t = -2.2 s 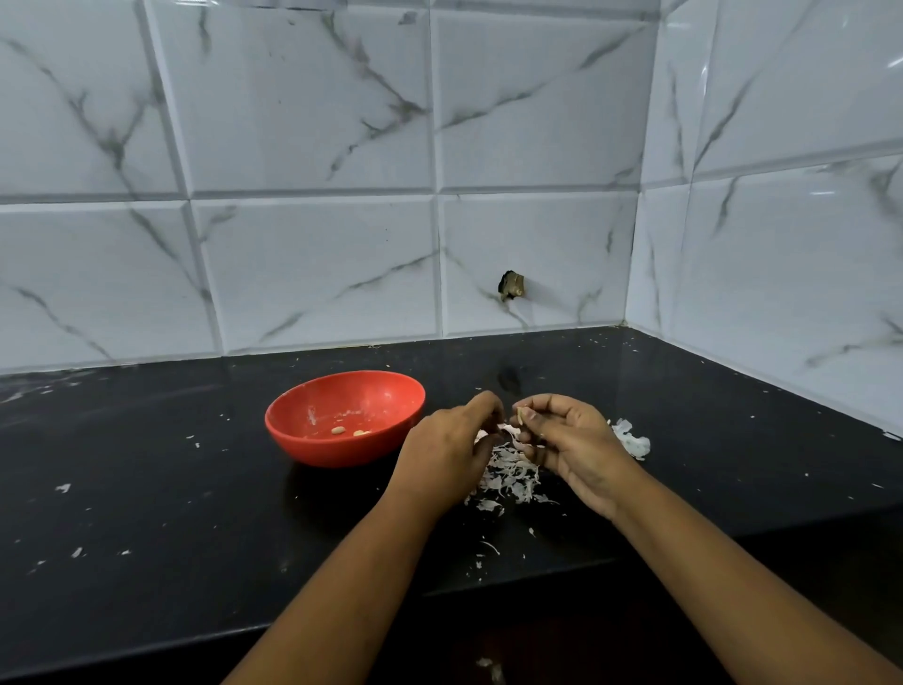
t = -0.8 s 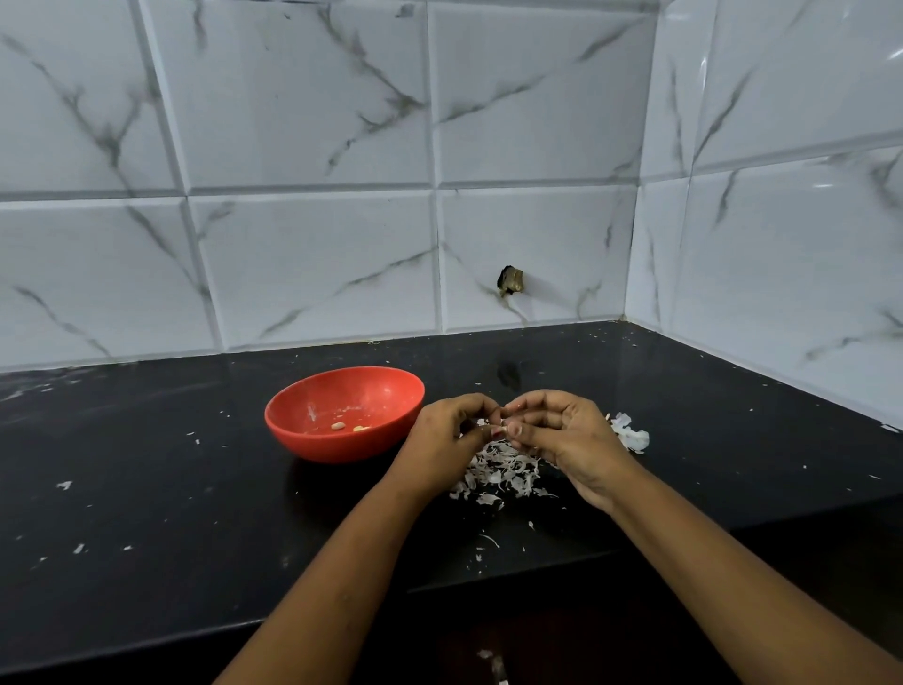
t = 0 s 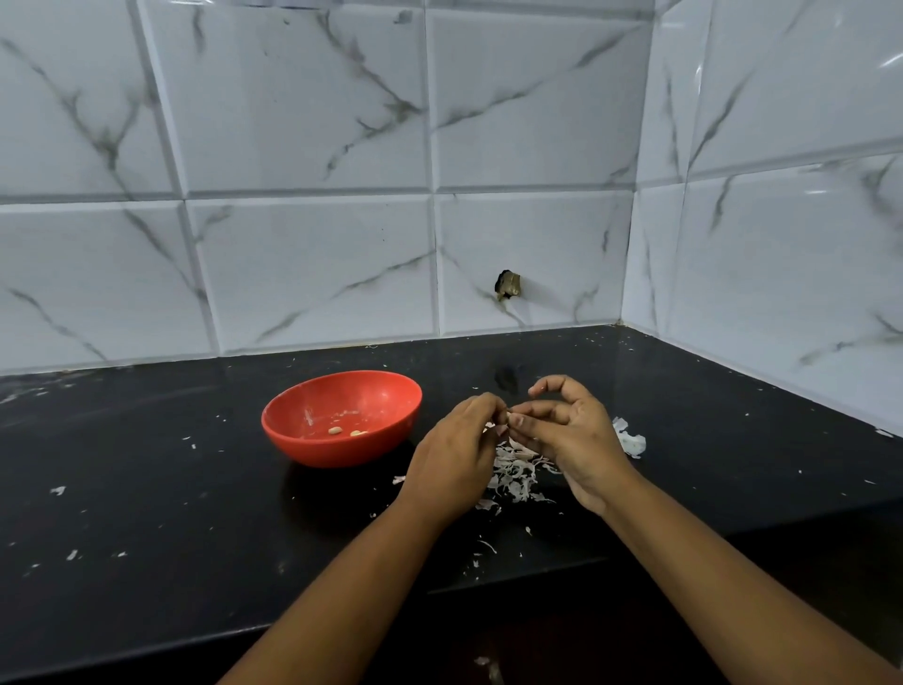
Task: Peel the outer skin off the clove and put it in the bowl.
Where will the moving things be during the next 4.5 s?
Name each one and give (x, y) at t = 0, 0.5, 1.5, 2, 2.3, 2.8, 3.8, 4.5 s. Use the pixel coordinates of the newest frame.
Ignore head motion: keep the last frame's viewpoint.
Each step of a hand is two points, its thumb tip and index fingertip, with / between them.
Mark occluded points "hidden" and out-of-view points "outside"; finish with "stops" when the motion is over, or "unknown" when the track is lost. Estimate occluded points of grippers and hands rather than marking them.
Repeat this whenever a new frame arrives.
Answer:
small garlic clove: (505, 418) (527, 396) (502, 421) (499, 424) (502, 418) (511, 411) hidden (364, 418)
left hand: (495, 427)/(504, 421) (497, 436)/(501, 429) (497, 422)/(501, 424) (493, 425)/(500, 431) (487, 421)/(493, 427) (461, 426)/(472, 418) (351, 421)/(348, 403) (484, 408)/(489, 400)
right hand: (508, 418)/(528, 392) (530, 399)/(526, 380) (501, 425)/(499, 405) (498, 428)/(492, 411) (502, 423)/(494, 406) (505, 422)/(497, 400) (492, 411)/(472, 411) (490, 404)/(491, 387)

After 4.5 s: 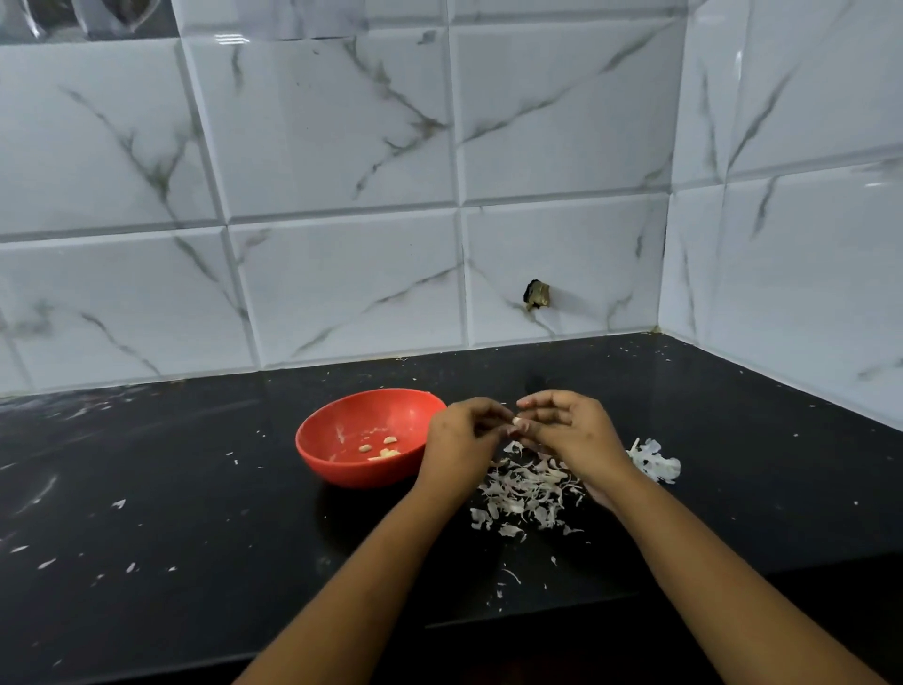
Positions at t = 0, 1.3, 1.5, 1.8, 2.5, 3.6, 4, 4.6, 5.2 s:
small garlic clove: (515, 422) (517, 425) (544, 408) (535, 415) (513, 433) (515, 435) (522, 421) (514, 435) (514, 430)
left hand: (509, 430)/(514, 422) (506, 430)/(511, 438) (515, 438)/(521, 441) (504, 439)/(519, 430) (504, 433)/(516, 436) (498, 436)/(510, 445) (511, 455)/(509, 460) (512, 434)/(520, 433) (514, 430)/(527, 431)
right hand: (515, 426)/(516, 409) (517, 433)/(521, 426) (546, 411)/(548, 405) (536, 418)/(532, 406) (516, 439)/(512, 427) (519, 433)/(504, 419) (520, 429)/(513, 407) (512, 444)/(512, 429) (511, 438)/(520, 432)

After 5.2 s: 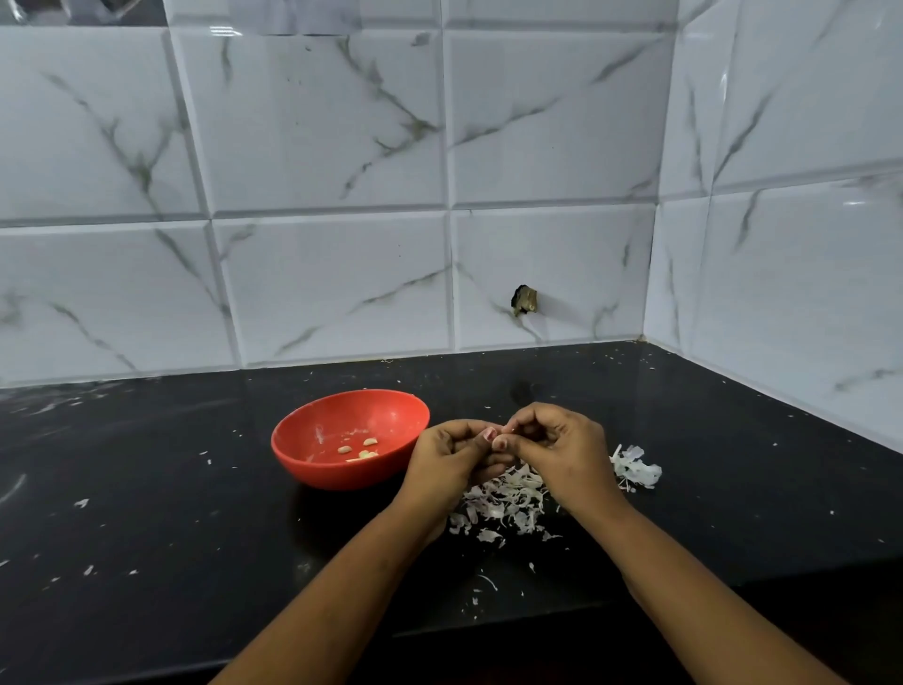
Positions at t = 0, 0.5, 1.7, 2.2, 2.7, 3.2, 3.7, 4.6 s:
small garlic clove: (495, 434) (497, 442) (493, 426) (488, 416) (492, 431) (491, 429) (495, 434) (504, 436)
left hand: (495, 433)/(508, 434) (498, 440)/(509, 434) (489, 428)/(493, 422) (482, 415)/(484, 408) (486, 427)/(490, 425) (494, 440)/(494, 422) (496, 444)/(502, 425) (498, 444)/(512, 431)
right hand: (493, 442)/(501, 435) (493, 445)/(508, 445) (501, 428)/(505, 431) (514, 419)/(523, 427) (504, 434)/(490, 431) (502, 439)/(500, 444) (506, 440)/(505, 443) (506, 435)/(508, 432)

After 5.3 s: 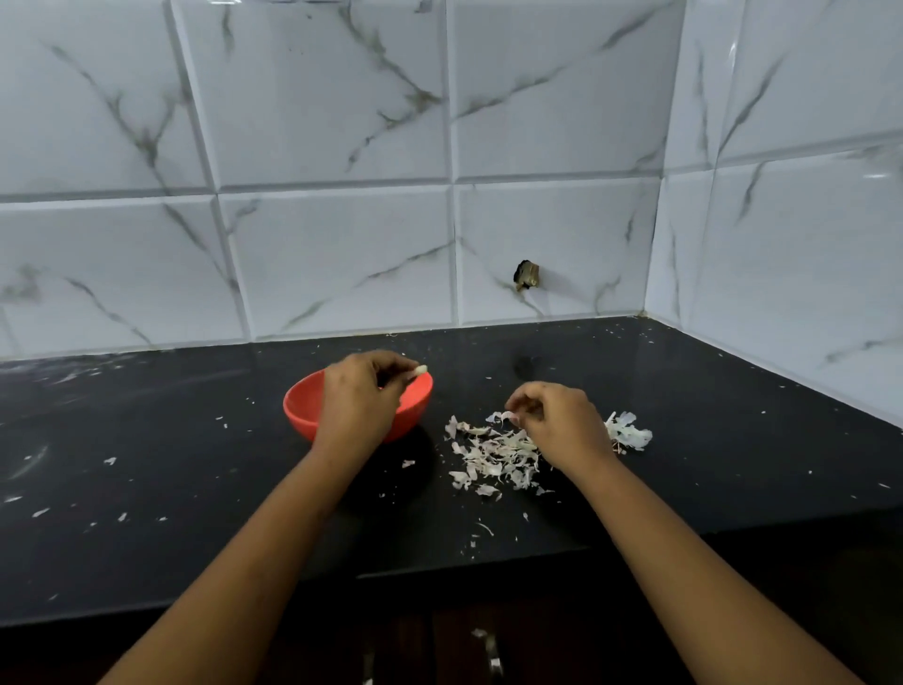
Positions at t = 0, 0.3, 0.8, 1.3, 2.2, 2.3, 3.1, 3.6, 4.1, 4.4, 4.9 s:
small garlic clove: (419, 370) (362, 400) hidden hidden (364, 419) stops
small garlic clove: hidden hidden hidden (524, 398) (520, 399) (516, 396) (505, 394) (501, 391) (509, 381) (504, 379) (501, 393)
left hand: (409, 375)/(417, 365) (350, 396)/(363, 390) (357, 399)/(360, 398) (386, 361)/(402, 376) (517, 403)/(519, 413) (510, 405)/(517, 417) (500, 393)/(514, 383) (491, 389)/(506, 383) (505, 384)/(513, 372) (496, 384)/(498, 377) (496, 398)/(499, 393)
right hand: (515, 411)/(504, 409) (523, 402)/(498, 397) (512, 404)/(497, 410) (519, 402)/(501, 403) (515, 386)/(511, 382) (511, 388)/(508, 385) (508, 395)/(504, 383) (502, 392)/(493, 387) (510, 381)/(508, 375) (507, 383)/(500, 373) (503, 395)/(497, 387)

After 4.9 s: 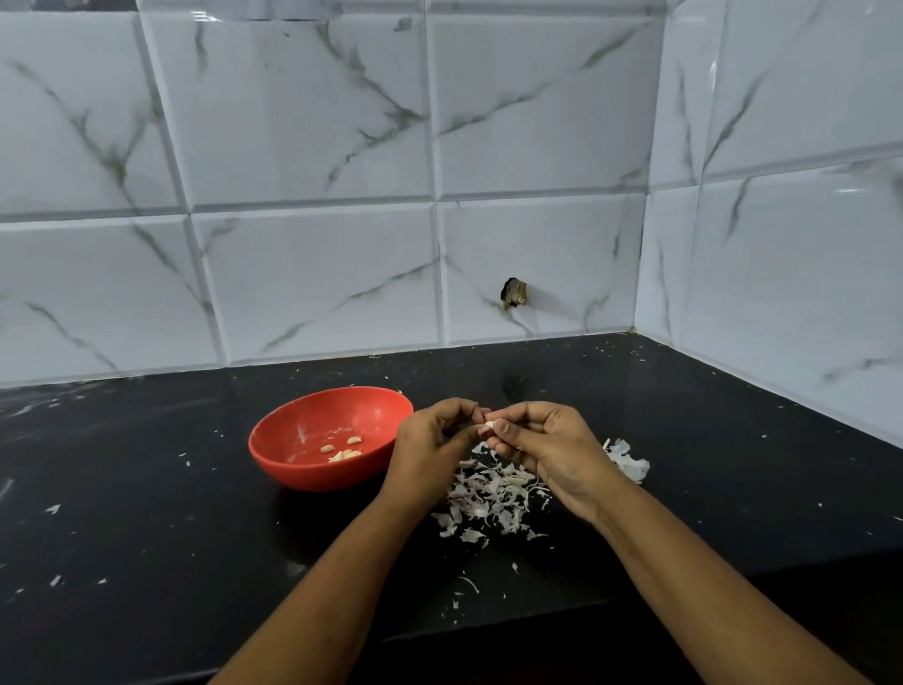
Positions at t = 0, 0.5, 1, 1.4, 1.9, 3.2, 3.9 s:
left hand: (483, 430)/(486, 425) (482, 420)/(483, 412) (492, 423)/(478, 430) (489, 451)/(468, 464) (489, 419)/(477, 452) (480, 425)/(483, 449) (484, 423)/(499, 437)
right hand: (490, 428)/(483, 419) (489, 425)/(485, 420) (495, 430)/(486, 437) (493, 432)/(483, 442) (488, 426)/(476, 436) (497, 416)/(479, 420) (496, 418)/(485, 422)

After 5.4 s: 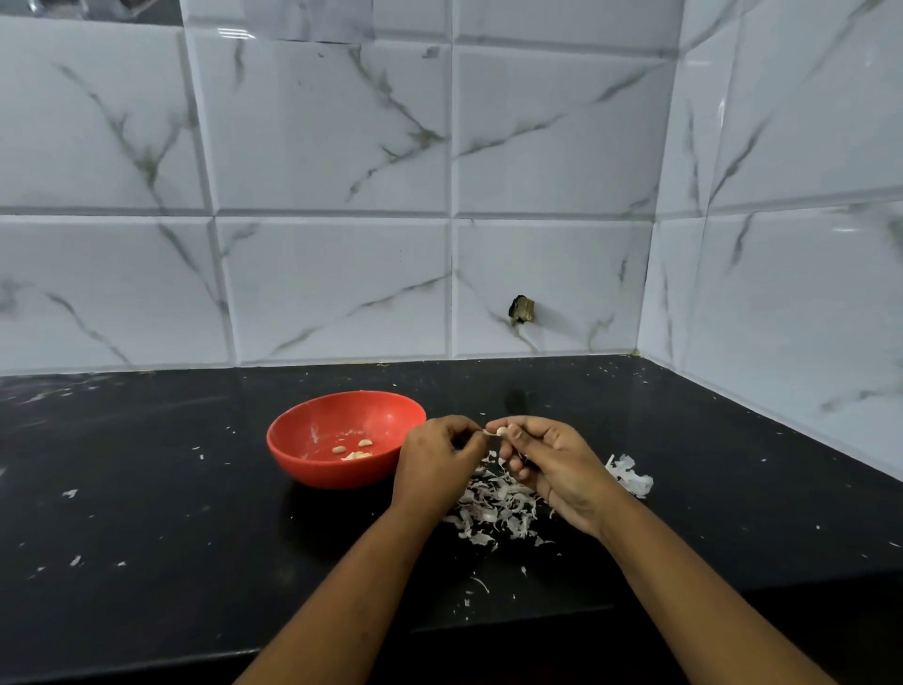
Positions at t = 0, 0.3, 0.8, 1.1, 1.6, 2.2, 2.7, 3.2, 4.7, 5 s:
left hand: (480, 437)/(491, 446) (485, 434)/(488, 440) (498, 434)/(496, 432) (493, 440)/(489, 442) (483, 446)/(488, 446) (484, 442)/(490, 447) (494, 444)/(501, 449) (499, 451)/(499, 450) (497, 432)/(489, 442) (494, 432)/(502, 452)
right hand: (505, 431)/(482, 430) (505, 431)/(490, 423) (501, 439)/(492, 428) (499, 445)/(491, 435) (497, 449)/(489, 439) (497, 451)/(490, 440) (510, 440)/(504, 426) (521, 434)/(514, 419) (506, 441)/(491, 454) (512, 440)/(497, 451)

